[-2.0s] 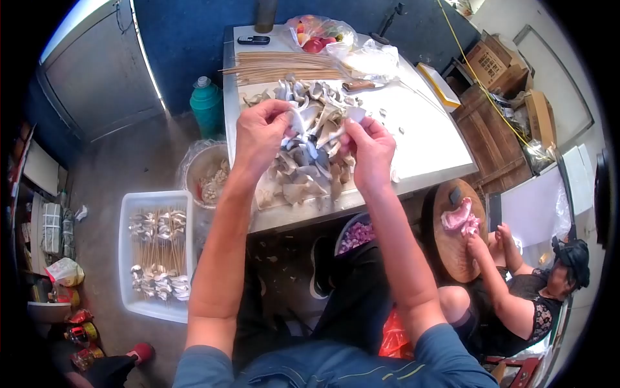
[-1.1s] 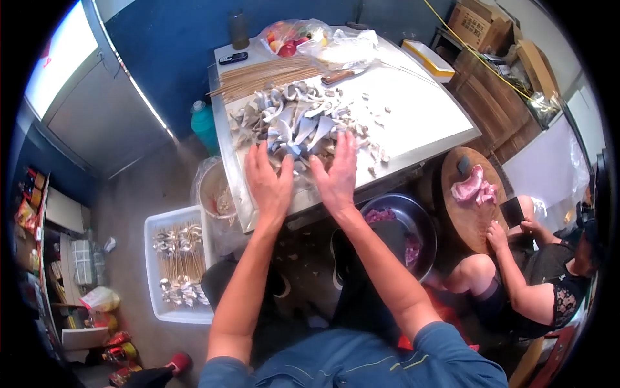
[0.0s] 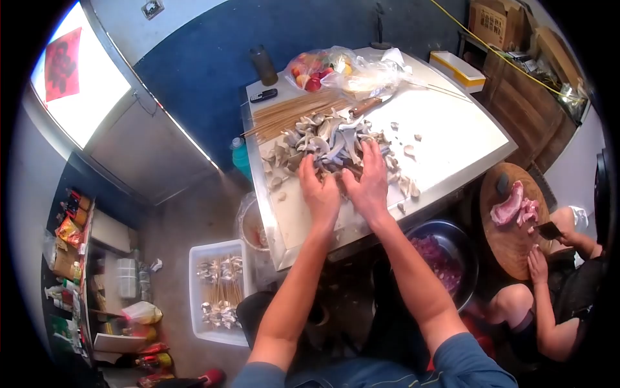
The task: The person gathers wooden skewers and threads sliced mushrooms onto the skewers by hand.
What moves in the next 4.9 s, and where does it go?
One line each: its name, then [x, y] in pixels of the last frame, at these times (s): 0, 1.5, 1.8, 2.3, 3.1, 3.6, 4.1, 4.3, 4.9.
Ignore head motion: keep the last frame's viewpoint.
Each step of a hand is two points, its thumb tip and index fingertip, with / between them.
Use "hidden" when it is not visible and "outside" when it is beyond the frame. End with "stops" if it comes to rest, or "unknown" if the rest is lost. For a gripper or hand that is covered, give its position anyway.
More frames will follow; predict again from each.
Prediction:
bundle of wooden skewers: hidden [304, 106] [302, 104] [279, 60] [252, 275] [311, 294] [340, 311] [334, 315] [345, 318]
left hand: [327, 175]/[309, 156] [286, 114]/[286, 112] [284, 109]/[286, 109] [274, 87]/[271, 96] [288, 297]/[301, 318] [332, 320]/[335, 335] [358, 350]/[353, 356] [357, 354]/[354, 357] [338, 343]/[336, 322]
right hand: [349, 171]/[366, 144] [323, 216]/[318, 206] [322, 220]/[321, 219] [321, 224]/[322, 222] [338, 296]/[316, 301] [338, 314]/[323, 318] [349, 320]/[331, 326] [339, 332]/[328, 335] [347, 331]/[341, 335]

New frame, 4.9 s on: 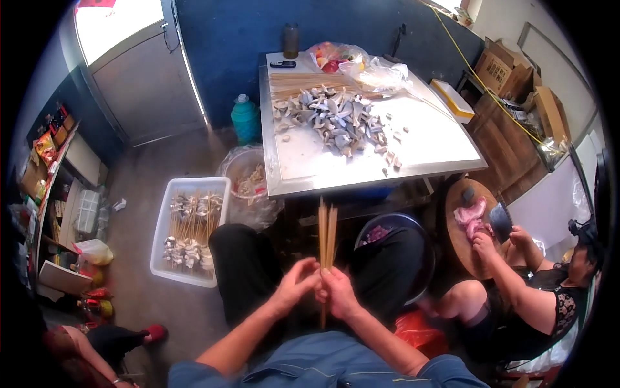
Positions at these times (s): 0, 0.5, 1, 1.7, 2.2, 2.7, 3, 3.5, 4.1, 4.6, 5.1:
bundle of wooden skewers: [326, 254] [314, 251] [337, 262] [354, 263] [357, 266] [350, 266] [349, 265] [349, 264] [353, 265] [358, 254] [350, 256]
curved mushroom slice: hidden hidden hidden hidden hidden hidden hidden hidden [330, 125] [322, 167] [322, 197]
left hand: [319, 275]/[314, 261] [310, 244]/[319, 253] [330, 145]/[328, 143] [342, 146]/[344, 134] [338, 130]/[336, 130] [314, 132]/[315, 132] [301, 144]/[304, 140] [349, 119]/[345, 111] [329, 125]/[327, 121] [314, 168]/[310, 163] [310, 192]/[312, 195]
right hand: [325, 269]/[319, 273] [314, 279]/[310, 284] [331, 283]/[331, 283] [344, 281]/[345, 283] [347, 280]/[347, 282] [342, 280]/[343, 280] [341, 280]/[340, 279] [339, 278]/[339, 279] [342, 280]/[343, 282] [345, 269]/[344, 267] [335, 273]/[336, 271]

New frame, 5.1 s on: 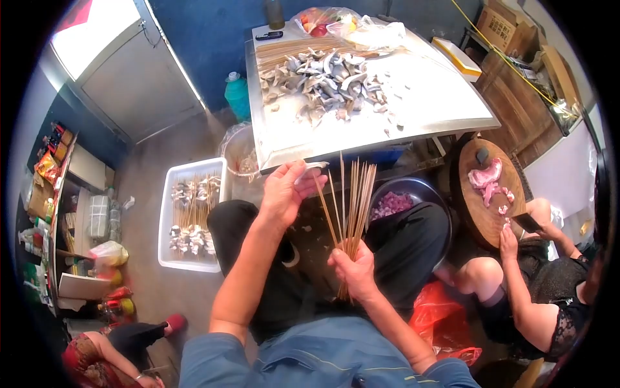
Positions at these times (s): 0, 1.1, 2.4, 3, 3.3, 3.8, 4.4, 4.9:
bundle of wooden skewers: [353, 229] [358, 233] [376, 226] [369, 231] [372, 231] [366, 225] [365, 227] [373, 222]
curved mushroom slice: [315, 166] [314, 176] [341, 201] [334, 210] [338, 207] [329, 204] [329, 207] [339, 203]
mushroom slice: hidden hidden hidden [320, 119] [318, 121] [322, 161] [325, 172] [340, 196]
left hand: [300, 162]/[304, 165] [299, 172]/[304, 177] [317, 115]/[311, 106] [316, 122]/[313, 115] [318, 127]/[320, 117] [326, 163]/[322, 153] [326, 175]/[321, 167] [325, 164]/[326, 162]
right hand: [336, 250]/[338, 247] [341, 249]/[341, 252] [357, 238]/[357, 239] [352, 246]/[352, 246] [355, 245]/[355, 245] [347, 242]/[347, 244] [346, 244]/[346, 246] [353, 236]/[354, 238]

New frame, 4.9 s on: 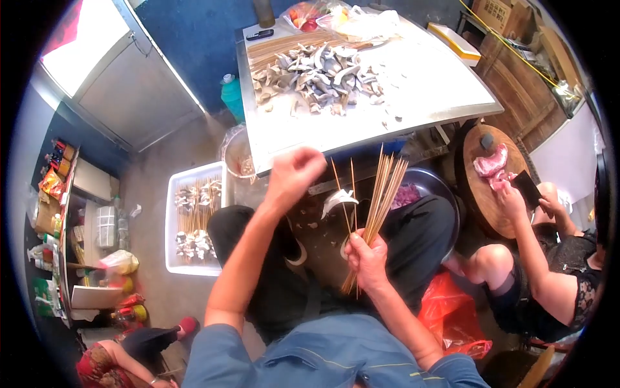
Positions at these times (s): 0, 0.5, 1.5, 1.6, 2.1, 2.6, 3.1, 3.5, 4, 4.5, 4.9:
bundle of wooden skewers: [374, 219] [376, 219] [371, 222] [375, 220] [382, 223] [377, 221] [369, 222] [369, 224] [381, 220] [389, 222] [380, 219]
curved mushroom slice: [338, 202] [339, 205] [335, 206] [340, 203] [347, 205] [341, 204] [332, 207] [332, 209] [344, 202] [357, 203] [344, 201]
mushroom slice: hidden [298, 108] [340, 194] [341, 191] [349, 193] [342, 192] [332, 195] [332, 197] hidden hidden hidden
mushroom slice: hidden hidden hidden hidden [345, 100] [315, 121] [323, 155] [325, 163] [343, 185] [357, 186] [341, 183]
mushroom slice: hidden hidden hidden hidden hidden hidden hidden hidden hidden [338, 97] [334, 146]
left hand: [320, 163]/[322, 161] [298, 112]/[298, 109] [325, 193]/[332, 192] [324, 181]/[333, 180] [340, 109]/[343, 107] [324, 122]/[325, 118] [318, 151]/[318, 146] [321, 160]/[316, 160] [340, 162]/[338, 161] [341, 101]/[340, 101] [337, 146]/[335, 136]
right hand: [354, 235]/[355, 236] [355, 238]/[356, 239] [351, 239]/[352, 240] [354, 236]/[355, 237] [361, 238]/[363, 239] [356, 238]/[358, 239] [350, 241]/[351, 242] [349, 243]/[350, 244] [359, 236]/[360, 237] [369, 236]/[370, 236] [360, 236]/[360, 237]

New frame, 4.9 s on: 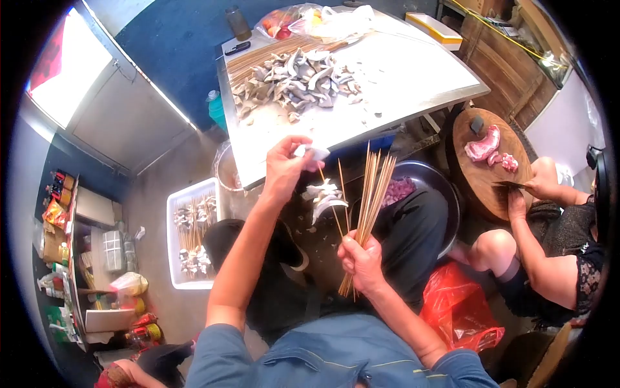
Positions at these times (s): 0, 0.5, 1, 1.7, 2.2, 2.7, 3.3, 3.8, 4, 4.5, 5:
bundle of wooden skewers: [366, 219] [364, 221] [362, 222] [369, 221] [363, 223] [361, 223] [358, 223] [358, 224] [357, 224] stops
curved mushroom slice: [328, 205] [326, 208] [323, 211] [334, 207] [326, 212] [324, 211] [321, 211] [321, 212] [319, 211] [315, 216] [314, 217]
mushroom slice: [312, 152] [312, 166] [325, 191] [333, 188] [325, 192] [322, 192] [319, 192] [319, 193] [317, 192] hidden hidden
mushroom slice: hidden hidden hidden hidden hidden hidden [275, 116] [270, 108] [271, 118] [293, 167] [297, 174]
left hand: [314, 152]/[312, 141] [298, 161]/[303, 159] [316, 187]/[314, 189] [278, 107]/[276, 101] [271, 117]/[276, 110] [281, 129]/[287, 119] [273, 119]/[276, 113] [264, 112]/[269, 105] [265, 115]/[275, 118] [283, 158]/[290, 156] [287, 168]/[290, 169]

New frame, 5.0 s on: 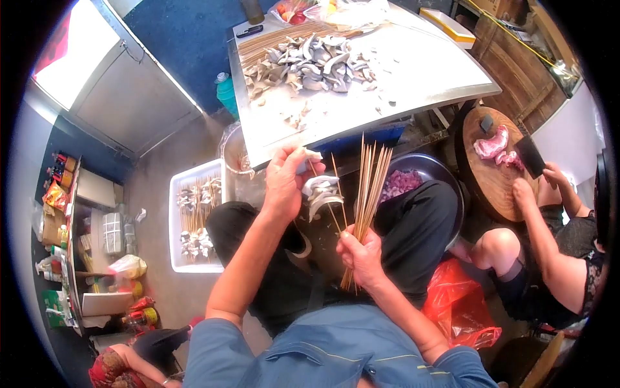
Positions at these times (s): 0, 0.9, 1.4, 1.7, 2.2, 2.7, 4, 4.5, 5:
bundle of wooden skewers: [364, 213] [375, 207] [376, 210] [371, 209] stops
curved mushroom slice: [325, 201] [336, 192] [339, 195] [332, 196] [327, 200] [330, 199] stops
mushroom slice: [310, 155] [333, 167] [337, 169] [328, 170] hidden hidden hidden hidden hidden
mushroom slice: hidden hidden hidden [302, 142] [312, 154] [324, 172] hidden hidden hidden
mushroom slice: hidden hidden hidden hidden hidden hidden [294, 103] [308, 147] [305, 145]
left hand: [300, 149]/[303, 150] [289, 132]/[290, 125] [282, 121]/[281, 119] [298, 138]/[298, 136] [306, 148]/[304, 148] [314, 159]/[313, 158] [301, 108]/[303, 102] [308, 149]/[308, 142] [308, 147]/[307, 141]
right hand: [345, 233]/[347, 233] [354, 224]/[356, 225] [356, 226]/[358, 228] [351, 228]/[352, 229] stops

